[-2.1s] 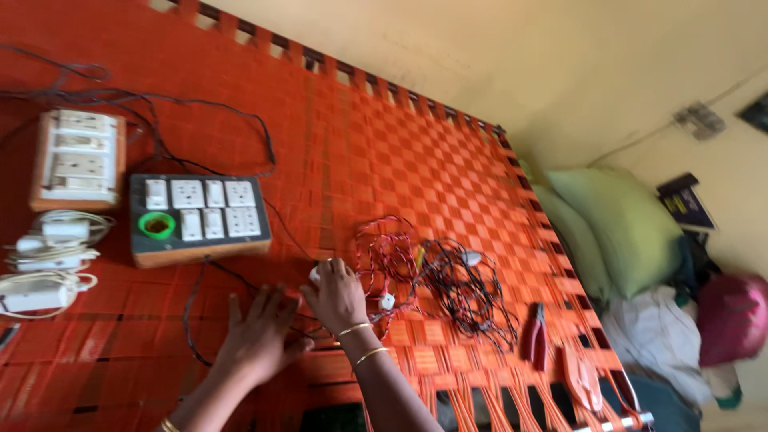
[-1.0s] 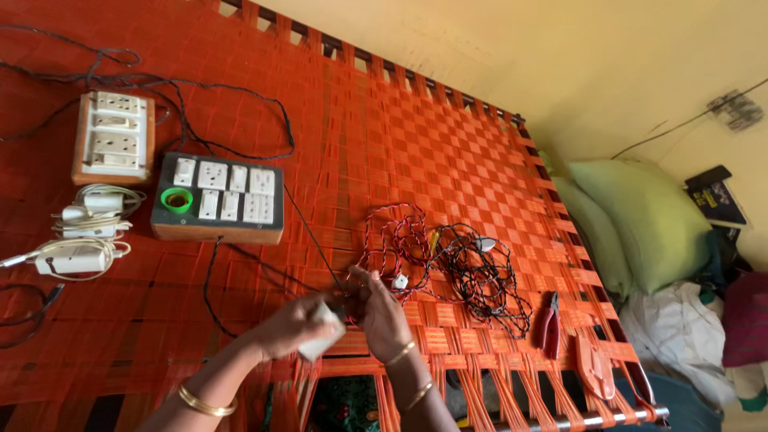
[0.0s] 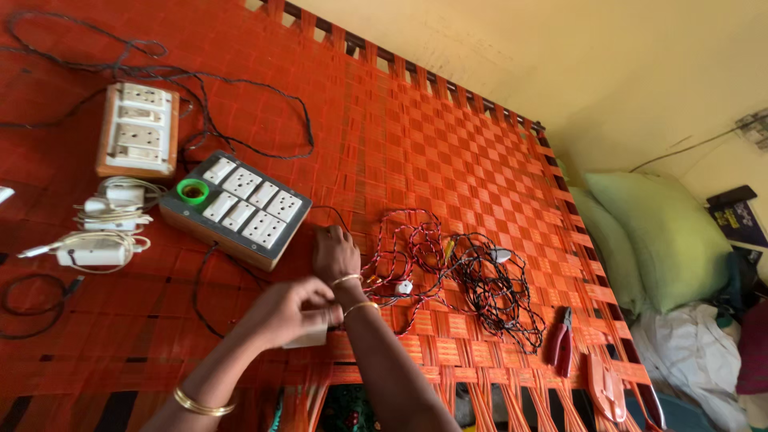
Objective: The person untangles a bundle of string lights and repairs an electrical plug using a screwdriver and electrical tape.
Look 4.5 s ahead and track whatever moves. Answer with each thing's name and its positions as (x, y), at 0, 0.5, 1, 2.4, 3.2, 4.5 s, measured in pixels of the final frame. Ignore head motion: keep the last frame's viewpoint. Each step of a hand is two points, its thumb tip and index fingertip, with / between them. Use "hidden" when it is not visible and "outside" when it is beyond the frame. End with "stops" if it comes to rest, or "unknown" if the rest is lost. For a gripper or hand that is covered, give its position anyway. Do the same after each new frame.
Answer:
white charger with black cable: (306, 330) (294, 332) (294, 332) (340, 352) (335, 358) (330, 354)
grey-topped wooden switchboard: (236, 208) (236, 208) (229, 200) (214, 188) stops
left hand: (338, 316)/(328, 300) (273, 255)/(210, 234) (276, 262)/(239, 206) (334, 369)/(344, 335) (333, 375)/(333, 346) (334, 372)/(330, 339)
right hand: (321, 244)/(320, 230) (323, 245)/(326, 227) (343, 253)/(351, 233) (444, 369)/(467, 347) (432, 376)/(448, 356) outside

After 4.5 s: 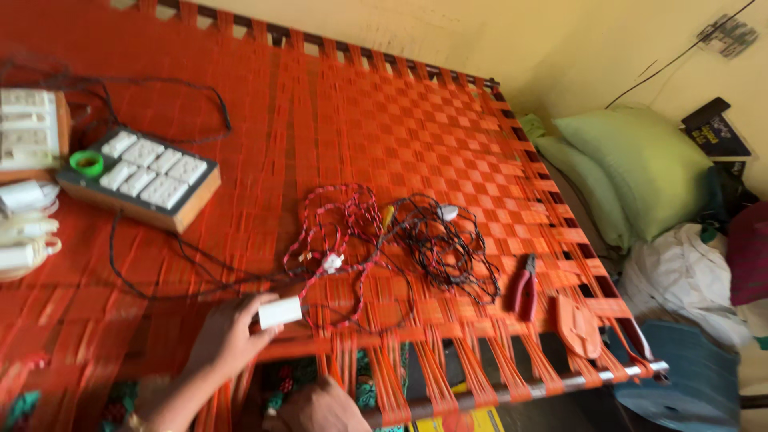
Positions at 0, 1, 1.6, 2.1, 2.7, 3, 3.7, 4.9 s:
left hand: (282, 327)/(274, 296) (289, 313)/(281, 286) (287, 317)/(278, 289) (286, 317)/(277, 291) (284, 313)/(273, 285) (279, 319)/(277, 302) (283, 329)/(281, 306) (278, 319)/(288, 288)
right hand: (265, 412)/(286, 413) (285, 396)/(287, 387) (280, 387)/(283, 381) (279, 384)/(283, 380) (298, 356)/(299, 350) (319, 327)/(329, 295) (292, 355)/(303, 312) (297, 344)/(301, 316)

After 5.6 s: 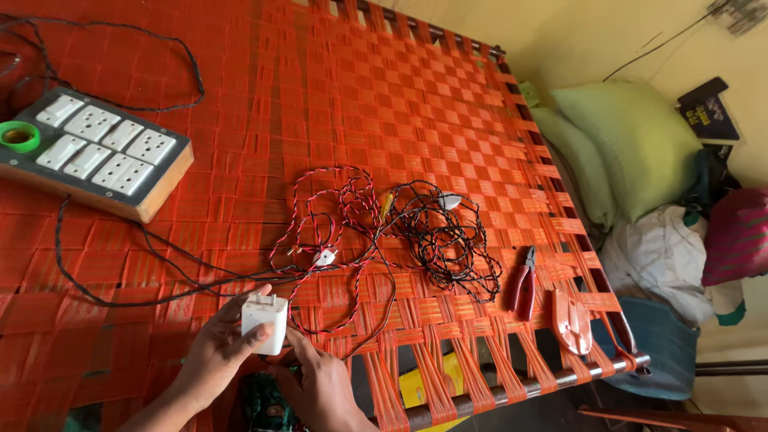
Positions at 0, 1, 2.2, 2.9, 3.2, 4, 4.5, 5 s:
white charger with black cable: (264, 323) (262, 299) (296, 290) (246, 239) (233, 232) (262, 256) (258, 270) (268, 259)
left hand: (265, 329)/(265, 290) (258, 314)/(247, 272) (289, 302)/(297, 268) (249, 254)/(228, 227) (240, 246)/(217, 221) (267, 274)/(261, 232) (261, 282)/(252, 246) (262, 269)/(257, 237)
right hand: (274, 372)/(283, 323) (290, 371)/(295, 352) (304, 247)/(295, 230) (270, 281)/(264, 272) (261, 289)/(254, 274) (288, 269)/(282, 259) (307, 261)/(291, 248) (310, 269)/(310, 264)

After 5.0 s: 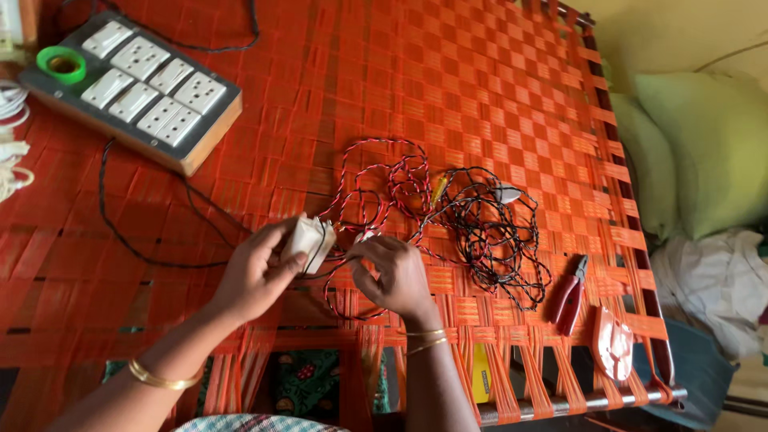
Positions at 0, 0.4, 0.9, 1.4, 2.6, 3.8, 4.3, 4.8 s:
white charger with black cable: (310, 245) (305, 266) (301, 270) (288, 265) (316, 272) (272, 221) (291, 234) (284, 222)
left hand: (303, 256)/(301, 219) (292, 264)/(310, 238) (291, 266)/(298, 215) (281, 258)/(292, 218) (307, 273)/(319, 245) (270, 230)/(260, 200) (286, 242)/(283, 210) (278, 234)/(273, 203)
right hand: (354, 263)/(354, 257) (338, 258)/(335, 230) (329, 256)/(320, 233) (331, 250)/(326, 238) (353, 241)/(340, 216) (305, 300)/(308, 291) (318, 261)/(320, 242) (298, 276)/(296, 268)

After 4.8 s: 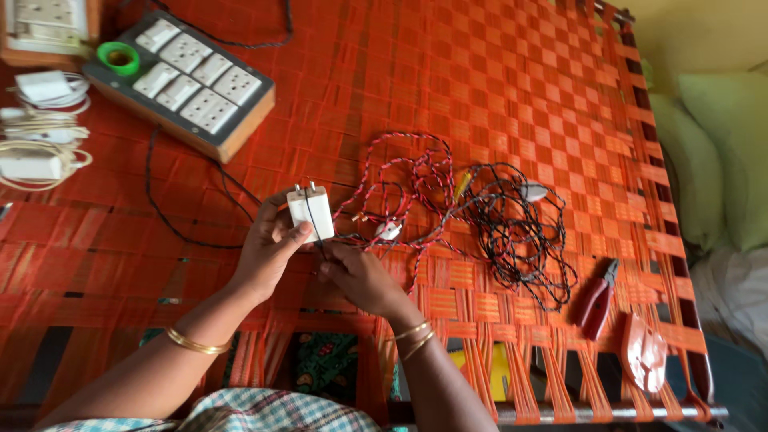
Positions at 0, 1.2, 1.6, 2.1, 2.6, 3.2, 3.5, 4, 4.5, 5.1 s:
white charger with black cable: (311, 214) (341, 273) (324, 244) (318, 226) (323, 230) (322, 226) (304, 220) (310, 218) (307, 217) (321, 232)
left hand: (306, 225)/(302, 195) (328, 281)/(343, 249) (313, 253)/(322, 220) (314, 239)/(308, 208) (321, 244)/(312, 208) (319, 241)/(310, 207) (304, 236)/(294, 202) (314, 234)/(296, 202) (308, 229)/(292, 202) (323, 240)/(304, 219)
right hand: (323, 266)/(321, 259) (369, 248)/(360, 232) (347, 254)/(347, 248) (333, 263)/(338, 254) (336, 264)/(335, 248) (344, 255)/(344, 221) (336, 250)/(336, 229) (335, 254)/(337, 240) (331, 251)/(332, 241) (344, 241)/(344, 235)

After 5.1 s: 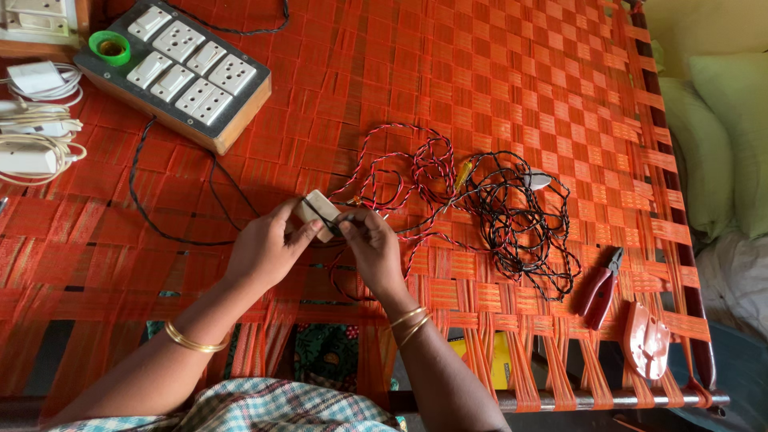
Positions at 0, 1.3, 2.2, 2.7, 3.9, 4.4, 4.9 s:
white charger with black cable: (319, 215) (329, 221) (322, 226) (322, 221) (327, 237) (328, 243) (331, 242)
left hand: (321, 223)/(301, 202) (333, 246)/(330, 222) (320, 234)/(319, 219) (320, 228)/(321, 209) (335, 247)/(329, 231) stops
right hand: (343, 224)/(342, 218) (364, 215)/(361, 210) (357, 218)/(355, 207) (357, 220)/(354, 207) (352, 237)/(341, 230) (362, 234)/(354, 228) (348, 243)/(348, 233)

